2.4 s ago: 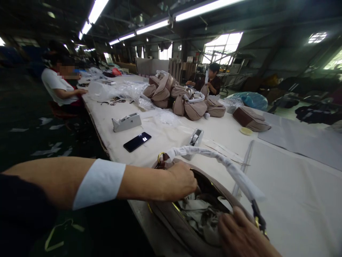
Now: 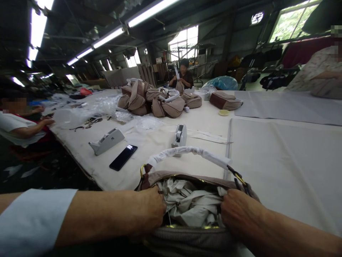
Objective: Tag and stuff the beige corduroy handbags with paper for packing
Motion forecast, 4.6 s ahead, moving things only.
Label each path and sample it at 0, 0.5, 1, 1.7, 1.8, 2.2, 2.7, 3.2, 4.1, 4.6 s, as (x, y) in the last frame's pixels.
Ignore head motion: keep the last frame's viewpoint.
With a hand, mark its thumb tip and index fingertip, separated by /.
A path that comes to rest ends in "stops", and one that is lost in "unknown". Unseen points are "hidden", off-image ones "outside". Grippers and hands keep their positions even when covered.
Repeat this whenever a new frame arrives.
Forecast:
stuffed beige corduroy handbag: (192, 218) (194, 210) (199, 202) (201, 205) (206, 208) (202, 207) (199, 203) (196, 201) (202, 210) (205, 210)
crumpled stuffing paper: (191, 203) (193, 191) (200, 186) (204, 189) (208, 191) (178, 181) (173, 192) stops

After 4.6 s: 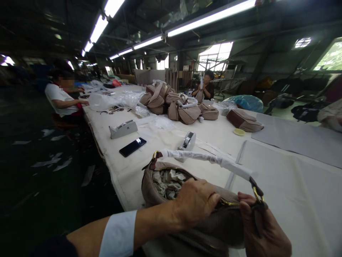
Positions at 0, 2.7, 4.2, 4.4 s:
stuffed beige corduroy handbag: (195, 214) (196, 194) (187, 122) (187, 122)
left hand: (219, 196)/(211, 202) (155, 181)/(159, 164) unknown
right hand: (243, 200)/(243, 201) (207, 195)/(202, 176) (230, 121)/(234, 124) (215, 166)/(217, 163)

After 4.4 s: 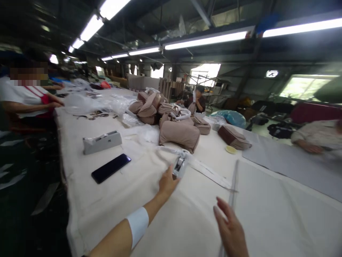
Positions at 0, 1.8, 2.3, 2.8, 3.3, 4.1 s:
coiled dark strap with white wrap: hidden hidden hidden outside outside (190, 213)

